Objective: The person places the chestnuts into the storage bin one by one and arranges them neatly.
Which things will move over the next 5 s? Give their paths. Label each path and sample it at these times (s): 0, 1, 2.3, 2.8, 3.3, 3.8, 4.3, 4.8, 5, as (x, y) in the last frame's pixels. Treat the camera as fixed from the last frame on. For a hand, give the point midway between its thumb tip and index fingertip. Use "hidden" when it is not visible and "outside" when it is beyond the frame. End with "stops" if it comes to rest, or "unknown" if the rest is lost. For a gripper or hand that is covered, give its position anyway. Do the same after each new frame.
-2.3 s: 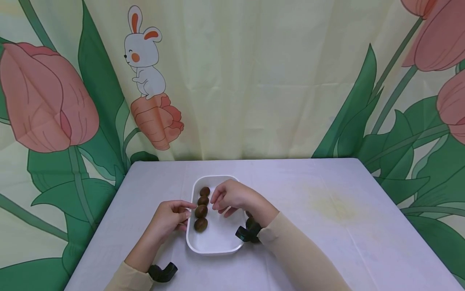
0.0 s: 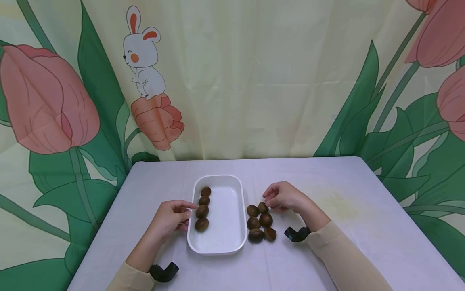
brown chestnut: (263, 208) (264, 206) (259, 204) (252, 206) (242, 212) (229, 220) (217, 231) (211, 237) (211, 237)
right hand: (267, 202) (266, 206) (260, 204) (254, 207) (243, 213) (230, 221) (218, 232) (212, 240) (212, 240)

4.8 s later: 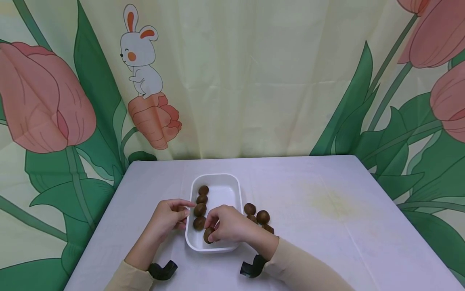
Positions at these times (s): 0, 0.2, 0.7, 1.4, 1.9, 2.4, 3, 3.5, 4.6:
brown chestnut: (209, 235) (210, 235) (200, 238) stops
right hand: (210, 238) (211, 238) (210, 239) (207, 241) (209, 237) (214, 227) (230, 214) (248, 204) (265, 212)

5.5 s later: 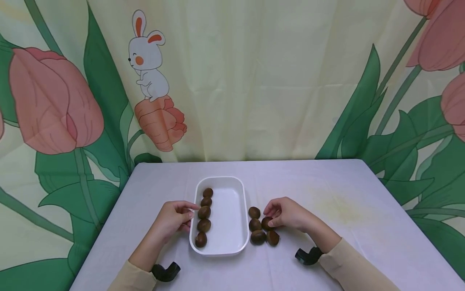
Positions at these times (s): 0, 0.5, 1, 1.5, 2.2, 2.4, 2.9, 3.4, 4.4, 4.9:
brown chestnut: (268, 223) (268, 222) (265, 213) (255, 203) (237, 191) (232, 189) (222, 187) (217, 190) stops
right hand: (269, 223) (269, 221) (267, 212) (258, 203) (240, 190) (234, 187) (225, 186) (218, 189) stops

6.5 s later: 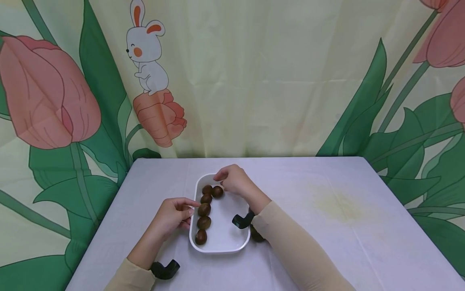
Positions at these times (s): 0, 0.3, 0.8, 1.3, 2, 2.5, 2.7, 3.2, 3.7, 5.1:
brown chestnut: (254, 210) (254, 210) (254, 210) (254, 210) (254, 210) (255, 210) (255, 210) (256, 209) (257, 198) (216, 192)
right hand: (221, 183) (222, 182) (231, 180) (249, 184) (258, 198) (256, 208) (256, 209) (258, 209) (257, 200) (217, 192)

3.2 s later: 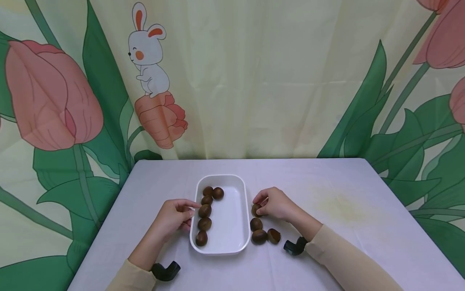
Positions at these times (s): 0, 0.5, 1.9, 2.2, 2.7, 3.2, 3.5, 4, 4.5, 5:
brown chestnut: (256, 210) (257, 199) (217, 193) (217, 197) (217, 197) (218, 196) (219, 199) stops
right hand: (258, 210) (258, 201) (218, 193) (217, 199) (217, 199) (218, 198) (219, 201) (219, 203) (218, 203) (218, 197)

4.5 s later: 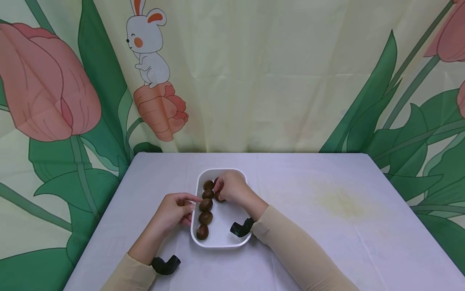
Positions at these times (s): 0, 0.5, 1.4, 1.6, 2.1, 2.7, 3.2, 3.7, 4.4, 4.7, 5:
right hand: (220, 198) (219, 192) (223, 188) (222, 189) (232, 192) (255, 198) (272, 214) (277, 227) (275, 234) stops

